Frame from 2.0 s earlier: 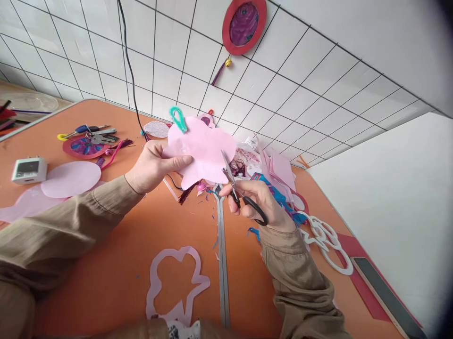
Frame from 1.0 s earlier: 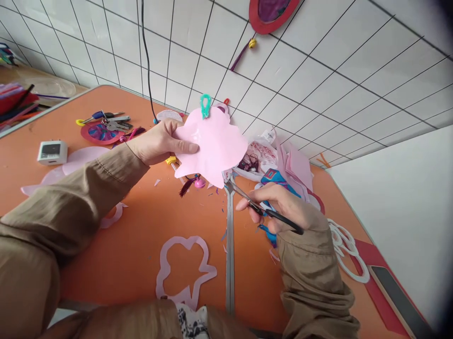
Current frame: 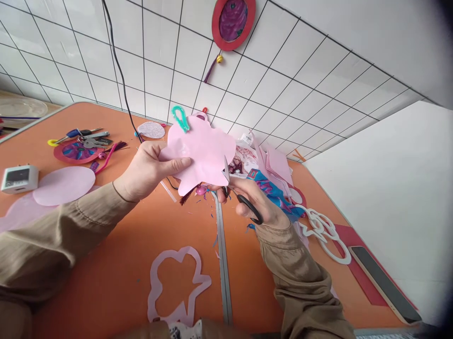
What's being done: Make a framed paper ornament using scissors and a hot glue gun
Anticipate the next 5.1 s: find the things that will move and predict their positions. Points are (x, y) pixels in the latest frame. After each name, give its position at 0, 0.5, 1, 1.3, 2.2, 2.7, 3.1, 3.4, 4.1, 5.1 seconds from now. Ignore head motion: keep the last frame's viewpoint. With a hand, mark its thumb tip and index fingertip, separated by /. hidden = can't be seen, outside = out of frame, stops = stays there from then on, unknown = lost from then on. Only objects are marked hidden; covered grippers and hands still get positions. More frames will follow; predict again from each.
pink paper and blue fabric ornament with tassel: (200, 154) (204, 158) (204, 158) (203, 158) (202, 169) (201, 172) (200, 171) (199, 172) (203, 202) (124, 302)
black-handled scissors: (237, 192) (237, 191) (235, 190) (237, 188) (238, 185) (236, 185) (234, 185) (236, 185) (224, 190) hidden
left hand: (196, 161)/(187, 168) (199, 165)/(188, 176) (199, 167)/(189, 174) (199, 167)/(191, 175) (203, 183)/(200, 182) (206, 189)/(202, 186) (205, 187)/(200, 187) (202, 186)/(201, 185) (213, 217)/(208, 205) (126, 300)/(138, 269)
right hand: (239, 212)/(215, 195) (239, 210)/(226, 201) (238, 209)/(228, 201) (240, 206)/(225, 197) (241, 204)/(227, 197) (238, 204)/(224, 197) (235, 204)/(226, 200) (243, 202)/(227, 197) (218, 210)/(220, 199) unknown

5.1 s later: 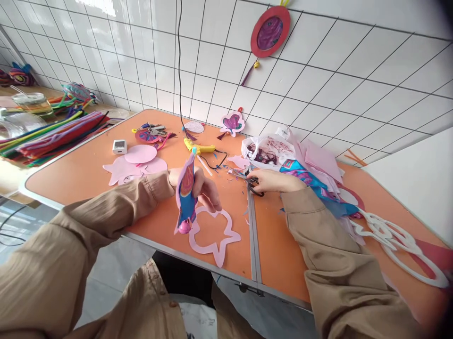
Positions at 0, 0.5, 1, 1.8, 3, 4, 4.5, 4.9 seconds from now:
pink paper and blue fabric ornament with tassel: (186, 195) (182, 202) (209, 168) (213, 177) (205, 163) (208, 187) (211, 178) (212, 176)
pink flower-shaped paper frame: (212, 234) (212, 234) (212, 234) (212, 234) (212, 234) (223, 260) (230, 266) (228, 263)
left hand: (195, 176)/(191, 191) (190, 190)/(191, 190) unknown

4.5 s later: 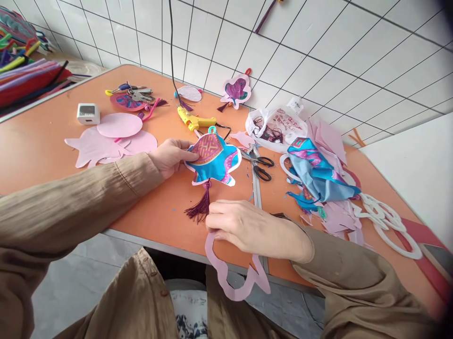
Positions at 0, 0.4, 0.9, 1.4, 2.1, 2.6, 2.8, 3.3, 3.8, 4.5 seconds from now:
pink paper and blue fabric ornament with tassel: (212, 159) (214, 156) (213, 160) (211, 160) (221, 162) (223, 169) (225, 169) (224, 170) (221, 172) (218, 178)
pink flower-shaped paper frame: (235, 261) (232, 256) (234, 254) (239, 255) (224, 160) (224, 169) (225, 169) (225, 171) (222, 172) (218, 177)
left hand: (202, 157)/(203, 154) (201, 157)/(206, 152) (201, 157)/(205, 152) (205, 159)/(204, 152) (214, 160)/(210, 158) (215, 165)/(211, 160) (214, 169)/(214, 161) (213, 169)/(215, 162) (223, 168)/(220, 158) (219, 159)/(212, 167)
right hand: (215, 231)/(219, 237) (215, 220)/(216, 224) (223, 217)/(225, 223) (228, 219)/(228, 225) (242, 149)/(245, 151) (240, 157)/(243, 160) (241, 157)/(244, 159) (236, 157)/(242, 159) (231, 157)/(239, 158) (228, 163)/(236, 164)

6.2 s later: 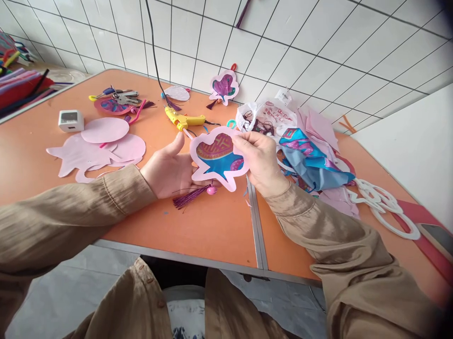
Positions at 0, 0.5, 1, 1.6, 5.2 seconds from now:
pink paper and blue fabric ornament with tassel: (219, 157) (217, 163) (209, 173) (211, 174) (201, 181)
pink flower-shaped paper frame: (219, 157) (217, 163) (209, 173) (211, 174) (201, 181)
left hand: (190, 130)/(224, 167) (192, 132)/(225, 172) (192, 135)/(198, 157) (204, 191)/(197, 197) unknown
right hand: (230, 134)/(234, 147) (226, 140)/(230, 151) (215, 152)/(224, 163) (215, 156)/(220, 164) (207, 158)/(213, 167)

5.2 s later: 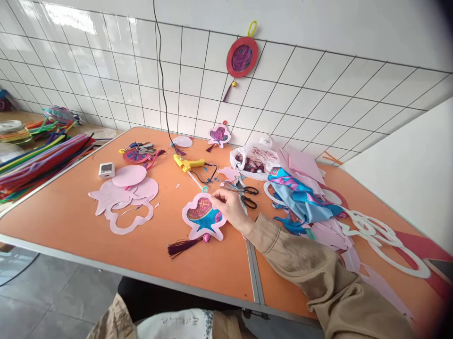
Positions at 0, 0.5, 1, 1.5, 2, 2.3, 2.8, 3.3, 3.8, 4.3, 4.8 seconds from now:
pink paper and blue fabric ornament with tassel: (205, 216) (204, 205) stops
pink flower-shaped paper frame: (205, 216) (204, 205) stops
right hand: (208, 197)/(214, 203) (211, 188)/(215, 197) (211, 186)/(216, 196) (213, 189)/(217, 198) stops

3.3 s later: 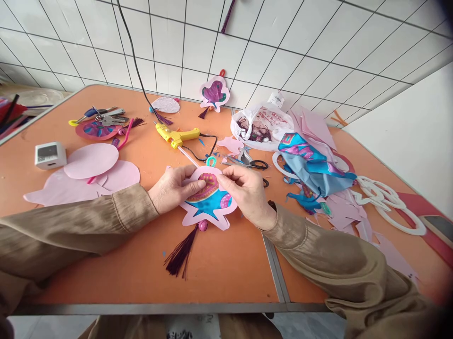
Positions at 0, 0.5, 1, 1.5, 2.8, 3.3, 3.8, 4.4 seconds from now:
left hand: (209, 183)/(197, 186) (210, 181)/(201, 185) (207, 177)/(202, 185) (208, 176)/(200, 183) (207, 172)/(201, 181) (189, 154)/(194, 181) (207, 181)/(195, 183) (210, 176)/(197, 185)

